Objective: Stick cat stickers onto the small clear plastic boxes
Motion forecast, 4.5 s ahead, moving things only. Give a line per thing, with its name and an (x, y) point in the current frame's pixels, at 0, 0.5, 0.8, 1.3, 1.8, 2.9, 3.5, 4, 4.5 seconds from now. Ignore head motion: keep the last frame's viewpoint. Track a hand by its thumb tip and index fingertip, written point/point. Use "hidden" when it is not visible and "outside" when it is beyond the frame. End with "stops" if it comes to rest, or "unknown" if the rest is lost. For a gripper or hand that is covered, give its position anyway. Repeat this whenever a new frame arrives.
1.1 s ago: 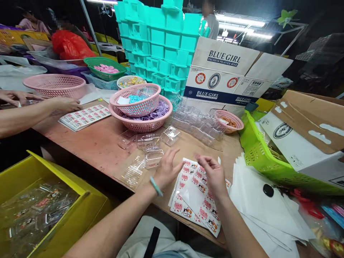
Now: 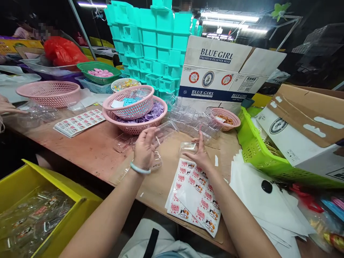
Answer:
cat sticker sheet: (200, 198) (200, 198) (200, 198) (200, 198) (200, 198) (200, 198) (200, 198) (207, 193) (212, 197)
small clear plastic box: (164, 133) (190, 190) (191, 193) (192, 193) (192, 193) (194, 192) (186, 173) (165, 149) (167, 151)
cat sticker: (200, 167) (202, 182) (197, 193) (195, 195) (195, 195) (195, 194) (186, 176) (175, 161) (167, 151)
left hand: (156, 132)/(158, 131) (189, 181)/(192, 178) (190, 183)/(194, 183) (189, 183)/(194, 183) (189, 183)/(193, 182) (195, 193)/(195, 184) (181, 179)/(181, 167) (182, 163)/(182, 155) (199, 201)/(195, 197)
right hand: (184, 153)/(200, 132) (205, 178)/(205, 181) (203, 191)/(204, 195) (199, 192)/(203, 200) (200, 192)/(203, 201) (197, 192)/(202, 201) (198, 170)/(195, 161) (196, 217)/(195, 199) (201, 211)/(199, 195)

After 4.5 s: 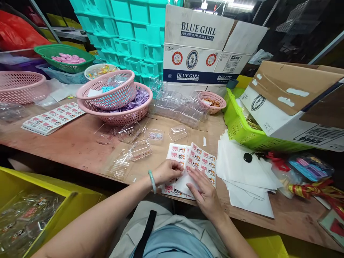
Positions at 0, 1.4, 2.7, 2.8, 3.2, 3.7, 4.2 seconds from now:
cat sticker sheet: (197, 169) (192, 168) (190, 169) (190, 169) (193, 181) stops
small clear plastic box: (178, 133) (178, 133) (178, 133) (178, 133) (178, 133) (178, 133) (184, 151)
cat sticker: hidden hidden hidden (184, 167) (207, 169) (195, 156) (199, 155)
left hand: (187, 175)/(183, 173) (186, 179)/(189, 172) (185, 180)/(189, 174) (185, 179)/(188, 172) (177, 177)/(179, 165) (185, 153)/(187, 147) (183, 155)/(183, 148)
right hand: (190, 184)/(187, 171) (186, 172)/(185, 166) (185, 170)/(181, 168) (187, 166)/(184, 166) (203, 165)/(203, 156) (203, 152)/(201, 153) (205, 153)/(206, 153)

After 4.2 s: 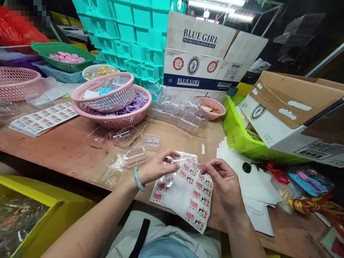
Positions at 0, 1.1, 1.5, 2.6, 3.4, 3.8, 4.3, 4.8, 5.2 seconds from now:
cat sticker sheet: (189, 193) (189, 193) (189, 193) (188, 190) (187, 201) (186, 189) (179, 186) stops
small clear plastic box: (182, 161) (170, 178) (171, 177) (148, 130) (150, 128) stops
small clear plastic box: hidden hidden hidden hidden hidden hidden hidden (195, 119) (192, 139)
cat sticker: (198, 168) (169, 180) (169, 180) hidden hidden hidden hidden hidden hidden
cat sticker: hidden hidden hidden hidden (183, 178) (209, 172) (185, 163) (185, 165) (184, 167)
left hand: (180, 166)/(181, 157) (164, 175)/(171, 168) (168, 180)/(173, 169) (146, 143)/(145, 131) (188, 191)/(190, 189) (176, 181)/(174, 165) (183, 162)/(185, 162) (186, 166)/(186, 162) (178, 149)/(173, 140)
right hand: (205, 166)/(205, 166) (171, 175)/(174, 178) (171, 175)/(174, 180) (190, 198)/(194, 175) (185, 185)/(181, 176) (218, 171)/(211, 162) (190, 167)/(189, 163) (185, 120)/(206, 123) (192, 141)/(205, 128)

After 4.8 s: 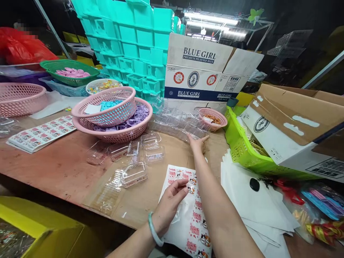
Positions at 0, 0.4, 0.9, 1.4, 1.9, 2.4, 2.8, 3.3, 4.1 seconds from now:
cat sticker sheet: (187, 215) (187, 215) (187, 215) (187, 215) (187, 215) (187, 215) (187, 215) (187, 215) (179, 214)
small clear plastic box: (197, 132) (194, 154) (176, 185) (179, 193) (175, 197) (176, 195) (177, 192) (151, 165) (149, 143)
cat sticker: (188, 186) (188, 189) (187, 192) (186, 195) (177, 199) (177, 199) (178, 196) (152, 169) hidden
left hand: (189, 188)/(189, 182) (181, 168)/(175, 157) (169, 186)/(167, 169) (172, 189)/(174, 181) (171, 190)/(173, 182) (172, 191)/(174, 182) (177, 197)/(173, 184) (145, 174)/(140, 160) (175, 191)/(176, 187)
right hand: (187, 133)/(208, 136) (195, 158)/(207, 141) (194, 162)/(202, 145) (190, 191)/(191, 197) (184, 198)/(187, 205) (183, 197)/(186, 205) (184, 197)/(190, 187) (198, 175)/(195, 168) (176, 215)/(173, 198)

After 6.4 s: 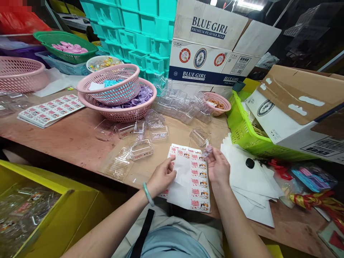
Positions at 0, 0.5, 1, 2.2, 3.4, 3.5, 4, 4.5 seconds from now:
cat sticker sheet: (190, 181) (185, 181) (185, 181) (185, 181) (185, 181) (185, 181) (183, 184) (188, 191)
small clear plastic box: (199, 137) (199, 137) (195, 140) (180, 163) (150, 118) stops
cat sticker: (207, 150) (188, 159) (202, 129) (182, 164) hidden hidden hidden hidden
left hand: (178, 171)/(178, 161) (186, 160)/(189, 160) (176, 147)/(177, 137) (174, 157)/(175, 154) (151, 127)/(144, 114) (157, 136)/(151, 124) (180, 162)/(177, 156) (185, 164)/(188, 167)
right hand: (215, 149)/(208, 148) (193, 160)/(194, 155) (195, 147)/(201, 127) (185, 160)/(187, 163) (177, 174)/(180, 157) (172, 184)/(175, 163) (179, 184)/(174, 169) (185, 164)/(181, 158)

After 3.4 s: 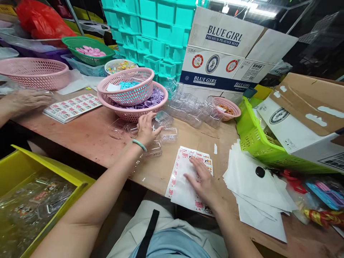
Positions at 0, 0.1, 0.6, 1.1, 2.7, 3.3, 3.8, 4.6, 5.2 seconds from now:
cat sticker sheet: (192, 183) (192, 183) (192, 187) (198, 194) (186, 179) stops
small clear plastic box: hidden hidden hidden hidden (210, 108) (201, 147) (164, 134) (95, 140) (107, 138)
left hand: (164, 128)/(158, 115) (169, 137)/(164, 126) (190, 164)/(187, 158) (196, 166)/(199, 170) (200, 161)/(202, 152) (198, 154)/(209, 143) (163, 136)/(144, 121) unknown
right hand: (187, 176)/(189, 160) (181, 186)/(185, 165) (188, 186)/(184, 171) (196, 167)/(192, 160) (207, 107)/(227, 91) (199, 150)/(215, 130) (186, 118)/(201, 101) (90, 156)/(89, 120) (162, 130)/(174, 107)

